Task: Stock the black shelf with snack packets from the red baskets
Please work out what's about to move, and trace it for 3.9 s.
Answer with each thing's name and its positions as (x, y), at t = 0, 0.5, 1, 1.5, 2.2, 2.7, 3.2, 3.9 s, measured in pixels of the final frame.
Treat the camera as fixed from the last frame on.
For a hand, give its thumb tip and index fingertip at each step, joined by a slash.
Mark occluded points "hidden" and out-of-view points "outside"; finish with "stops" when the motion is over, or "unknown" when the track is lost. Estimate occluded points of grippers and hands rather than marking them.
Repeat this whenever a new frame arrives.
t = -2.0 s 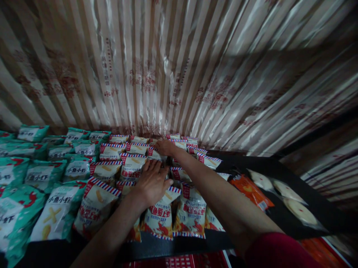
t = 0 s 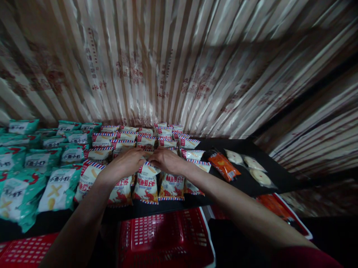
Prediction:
cream snack bag with striped edges: (172, 184) (172, 184) (172, 184) (172, 181) (168, 180) stops
left hand: (146, 160)/(151, 158) (146, 161)/(150, 160) (162, 183)/(162, 181) (184, 220)/(184, 223) (177, 213)/(177, 216) (176, 202)/(178, 205) stops
right hand: (152, 164)/(150, 166) (148, 163)/(149, 163) (153, 161)/(150, 160) (173, 165)/(169, 162) (169, 165)/(167, 166) (169, 156)/(166, 157) (165, 149)/(165, 151) (164, 144)/(163, 146)

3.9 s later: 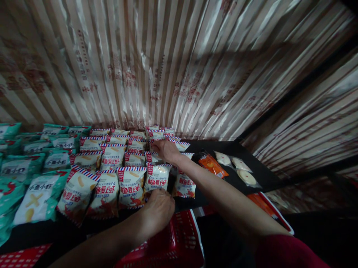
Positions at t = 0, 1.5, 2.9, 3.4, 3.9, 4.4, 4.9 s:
left hand: (165, 207)/(167, 208) (170, 203)/(172, 205) (147, 154)/(148, 155) (150, 146)/(152, 145) (149, 144)/(152, 144) (146, 142)/(150, 142) (146, 142)/(150, 141)
right hand: (154, 147)/(154, 149) (151, 143)/(152, 144) (158, 143)/(153, 144) (157, 143)/(155, 143) (159, 133)/(156, 132) (156, 131)/(156, 131) (154, 130)/(154, 131)

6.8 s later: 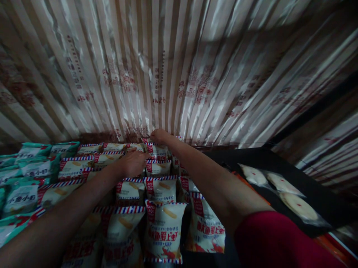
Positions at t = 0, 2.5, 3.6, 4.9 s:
left hand: (146, 162)/(149, 163) (177, 150)/(180, 149) (180, 147)/(176, 152) (172, 152)/(175, 153)
right hand: (153, 139)/(153, 139) (200, 148)/(186, 152) unknown

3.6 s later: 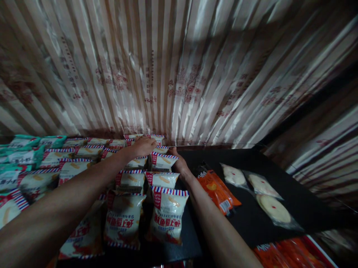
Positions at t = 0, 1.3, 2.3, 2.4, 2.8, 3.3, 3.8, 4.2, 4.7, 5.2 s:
left hand: (156, 142)/(154, 148) (147, 147)/(152, 148) (139, 153)/(150, 152) (138, 154)/(148, 151) (143, 159)/(150, 159) (159, 232)/(173, 211) outside/(180, 247) (161, 261)/(175, 239) outside outside/(171, 267)

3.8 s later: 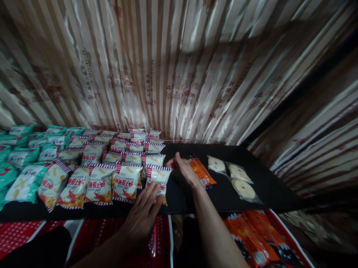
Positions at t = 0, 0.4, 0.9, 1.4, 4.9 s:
cream snack bag with striped edges: (157, 183) (156, 182) (155, 184) (155, 182) (149, 184)
left hand: (153, 209)/(164, 197) (151, 206)/(161, 194) (148, 226)/(163, 211) (147, 225)/(158, 212) outside/(122, 265)
right hand: (177, 153)/(166, 165) (171, 154)/(159, 165) (169, 157)/(162, 170) (160, 186)/(160, 188) outside

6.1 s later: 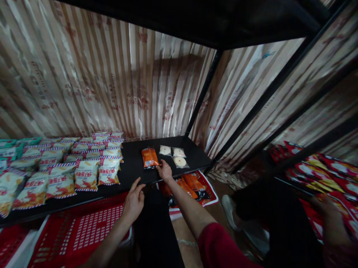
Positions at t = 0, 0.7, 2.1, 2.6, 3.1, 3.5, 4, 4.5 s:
orange and black snack packets: (149, 158) (147, 186) (131, 200) (133, 211) (132, 232) (131, 235) (133, 248) outside
left hand: (142, 194)/(147, 186) (140, 191)/(139, 191) (124, 192)/(128, 190) (124, 201)/(128, 201) (124, 214)/(130, 214) (122, 218)/(129, 215) (121, 225)/(131, 223) (130, 250)/(140, 238)
right hand: (158, 167)/(159, 161) (156, 199)/(156, 192) (135, 202)/(138, 188) (136, 215)/(141, 196) (136, 235)/(144, 210) (136, 240)/(144, 214) (136, 256)/(140, 226) outside/(157, 247)

